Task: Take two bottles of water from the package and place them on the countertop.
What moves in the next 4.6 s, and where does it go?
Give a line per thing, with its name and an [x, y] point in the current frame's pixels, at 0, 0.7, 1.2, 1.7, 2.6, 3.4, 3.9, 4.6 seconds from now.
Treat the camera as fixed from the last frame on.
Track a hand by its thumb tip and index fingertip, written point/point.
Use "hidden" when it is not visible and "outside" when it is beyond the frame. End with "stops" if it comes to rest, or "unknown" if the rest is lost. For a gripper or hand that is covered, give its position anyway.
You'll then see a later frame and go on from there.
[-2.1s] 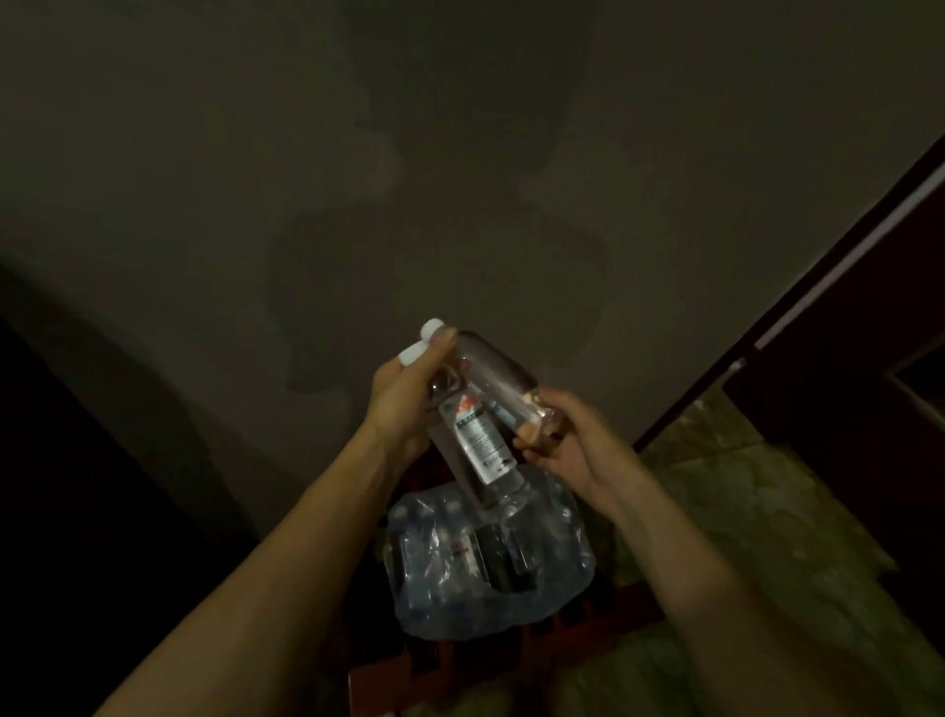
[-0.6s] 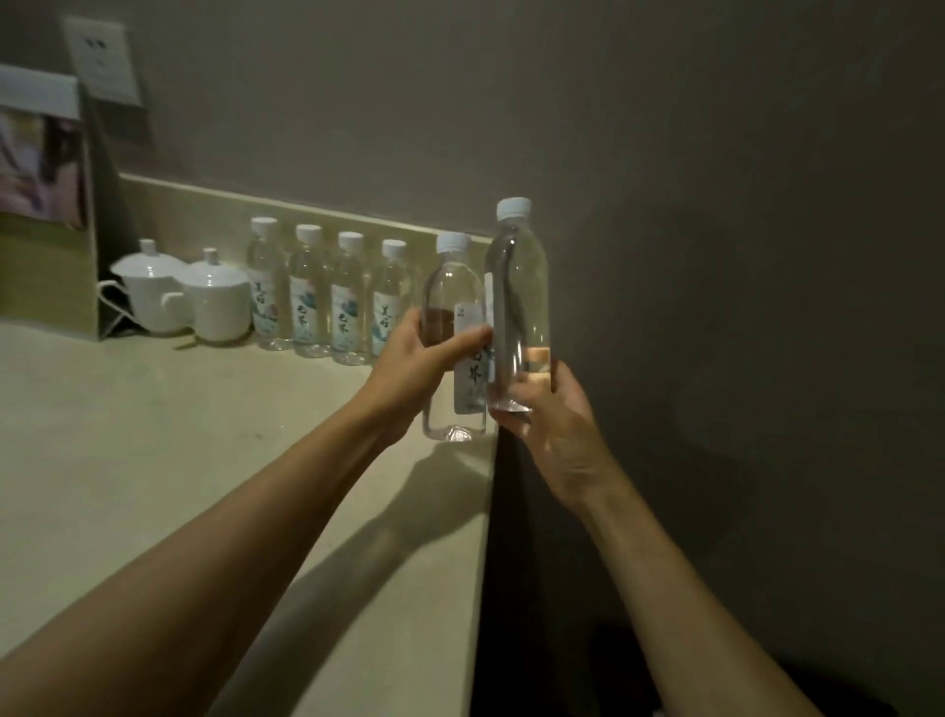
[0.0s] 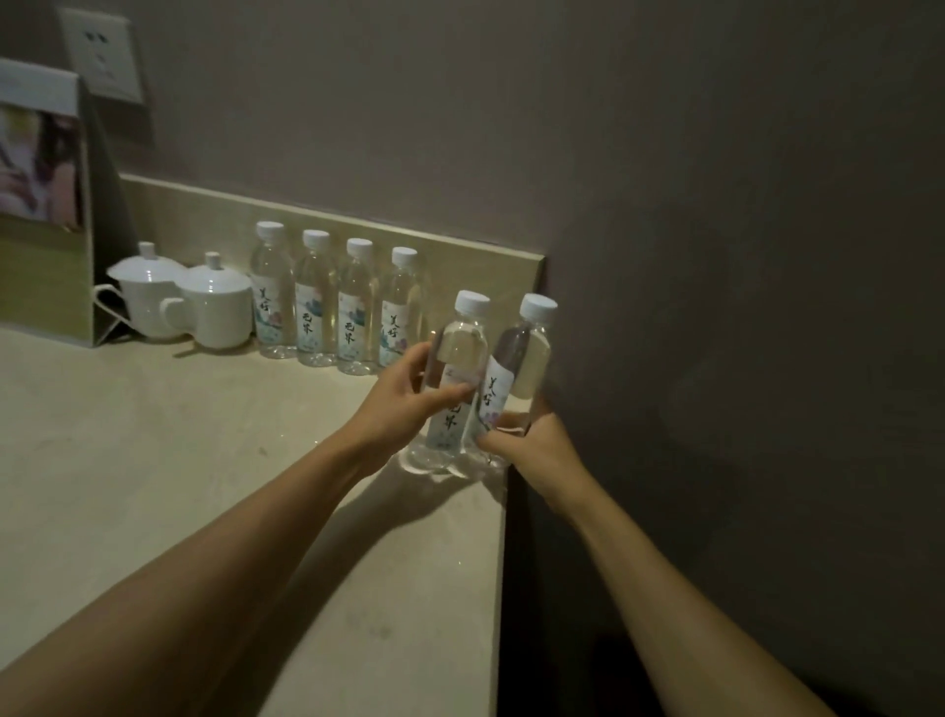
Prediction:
clear water bottle with white cap: [452, 384] [453, 384] [440, 358] [440, 337] [441, 322] stops
clear water bottle with white cap: [511, 381] [508, 390] [489, 367] [483, 347] [482, 331] stops
left hand: [469, 389]/[462, 352] [450, 436]/[435, 399] [442, 405]/[412, 408] [443, 382]/[421, 392] [434, 370]/[422, 371] [439, 365]/[421, 368] [440, 364]/[425, 373] [550, 399]/[531, 420]
right hand: [475, 441]/[481, 408] [471, 437]/[505, 406] [467, 412]/[493, 403] [463, 386]/[492, 381] [468, 368]/[491, 368] [471, 367]/[490, 366] [470, 366]/[495, 363] [579, 399]/[582, 396]

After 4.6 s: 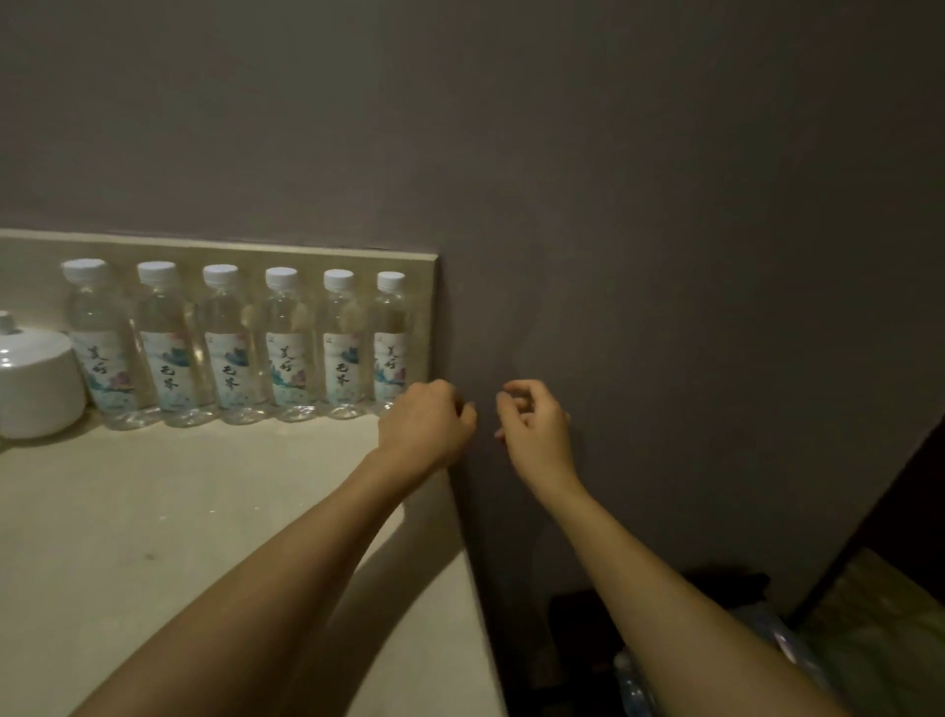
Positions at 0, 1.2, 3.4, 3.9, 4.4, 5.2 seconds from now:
clear water bottle with white cap: hidden hidden hidden hidden [709, 702] [778, 682]
clear water bottle with white cap: hidden hidden [765, 711] [795, 711] outside [828, 681]
left hand: [474, 400]/[460, 425] [767, 624]/[749, 635] unknown
right hand: [502, 393]/[503, 389] [837, 650]/[828, 645] [754, 703]/[763, 708] [792, 716]/[801, 716] outside [793, 641]/[813, 680]

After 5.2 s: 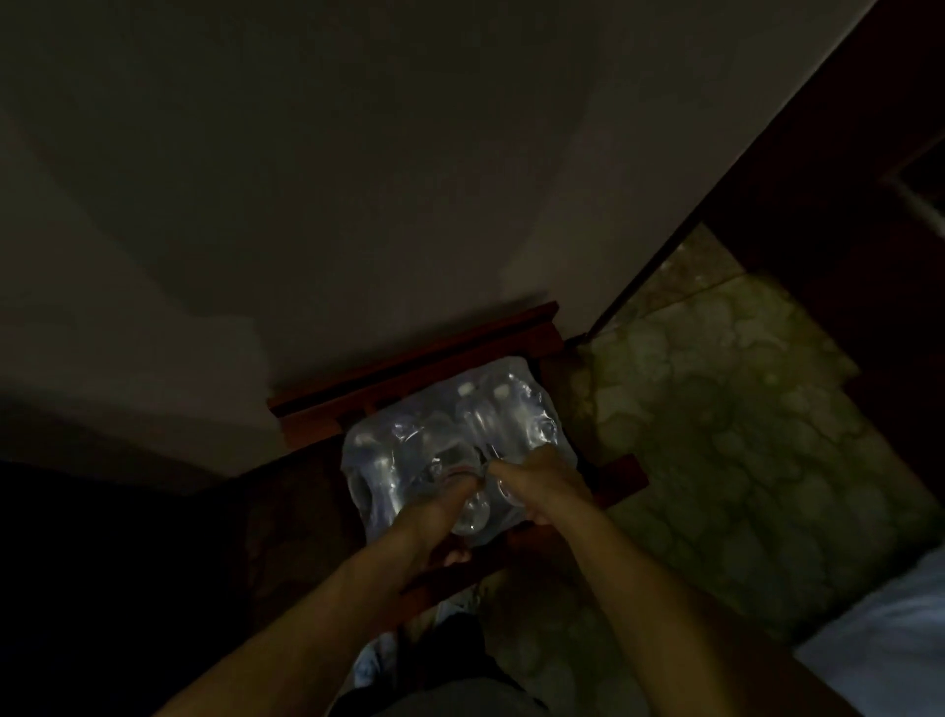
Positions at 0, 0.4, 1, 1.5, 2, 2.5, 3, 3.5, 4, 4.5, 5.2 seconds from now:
clear water bottle with white cap: [461, 488] [442, 535] [266, 378] hidden hidden hidden hidden hidden hidden hidden hidden
clear water bottle with white cap: [517, 480] [514, 525] [440, 445] hidden hidden hidden hidden hidden hidden hidden hidden
left hand: [486, 474]/[480, 503] [468, 501]/[463, 527] [380, 392]/[401, 367] unknown
right hand: [474, 455]/[516, 464] [501, 475]/[524, 506] [489, 328]/[481, 351] unknown

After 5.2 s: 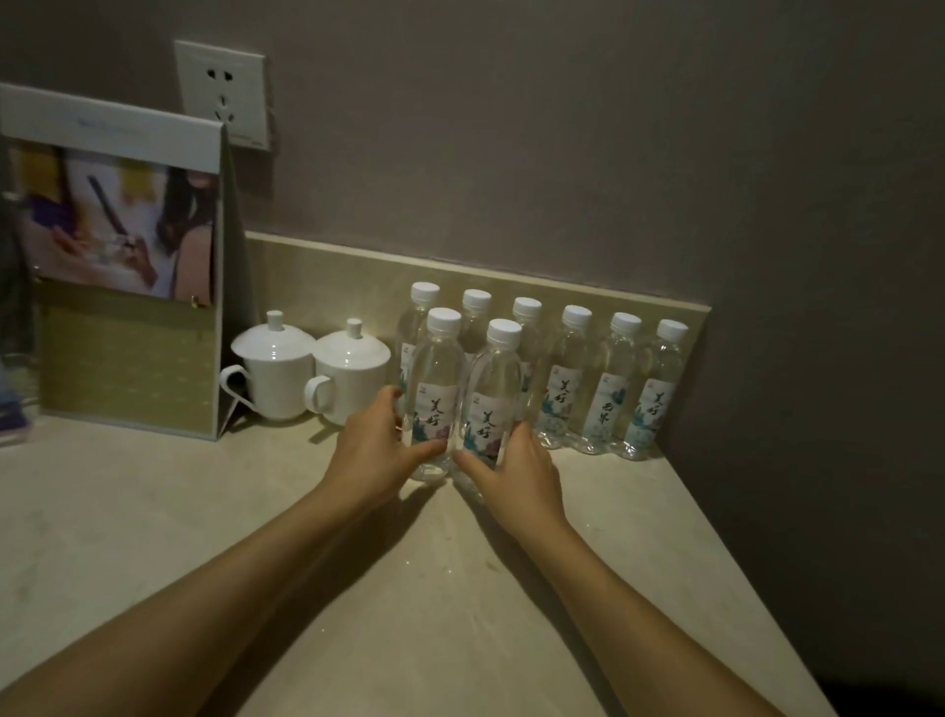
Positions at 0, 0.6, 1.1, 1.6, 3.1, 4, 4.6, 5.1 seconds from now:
clear water bottle with white cap: [433, 395] [439, 381] [439, 377] [438, 379] [437, 377] [490, 409] hidden hidden
clear water bottle with white cap: [490, 405] [491, 388] [490, 383] [490, 385] [487, 385] [541, 415] hidden hidden
left hand: [448, 440]/[423, 393] [449, 424]/[427, 393] [448, 420]/[429, 391] [448, 421]/[431, 390] [446, 421]/[428, 391] [670, 450]/[656, 471] outside outside
right hand: [455, 447]/[498, 428] [464, 425]/[506, 414] [463, 424]/[511, 402] [462, 425]/[510, 401] [462, 426]/[506, 414] [732, 466]/[732, 456] outside outside

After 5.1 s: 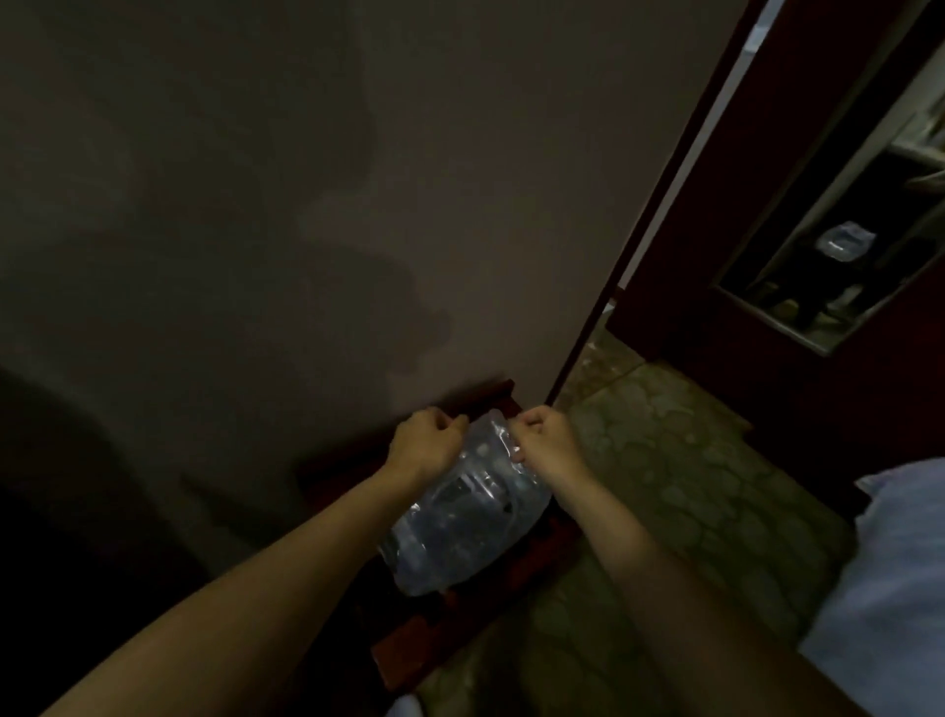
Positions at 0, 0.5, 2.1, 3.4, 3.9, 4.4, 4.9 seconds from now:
clear water bottle with white cap: hidden hidden hidden hidden [413, 514] [441, 503] [474, 494]
left hand: [465, 412]/[463, 436] [449, 459]/[452, 470] unknown
right hand: [507, 420]/[507, 426] [480, 466]/[477, 476] unknown

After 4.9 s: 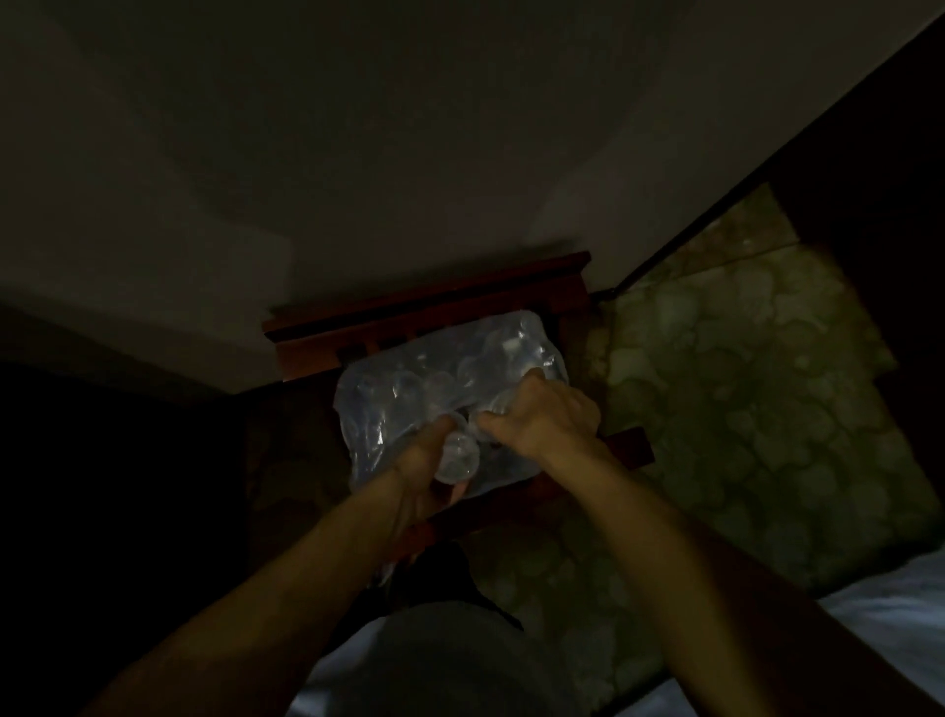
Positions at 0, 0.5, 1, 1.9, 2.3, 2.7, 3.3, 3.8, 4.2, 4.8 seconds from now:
clear water bottle with white cap: [452, 446] [428, 415] outside hidden hidden hidden hidden hidden hidden hidden
clear water bottle with white cap: [505, 409] [470, 351] [285, 290] hidden hidden hidden hidden hidden hidden hidden
left hand: [463, 419]/[477, 439] [442, 375]/[473, 407] outside/[126, 300] unknown
right hand: [472, 404]/[520, 396] [457, 334]/[545, 328] [319, 253]/[360, 303] unknown

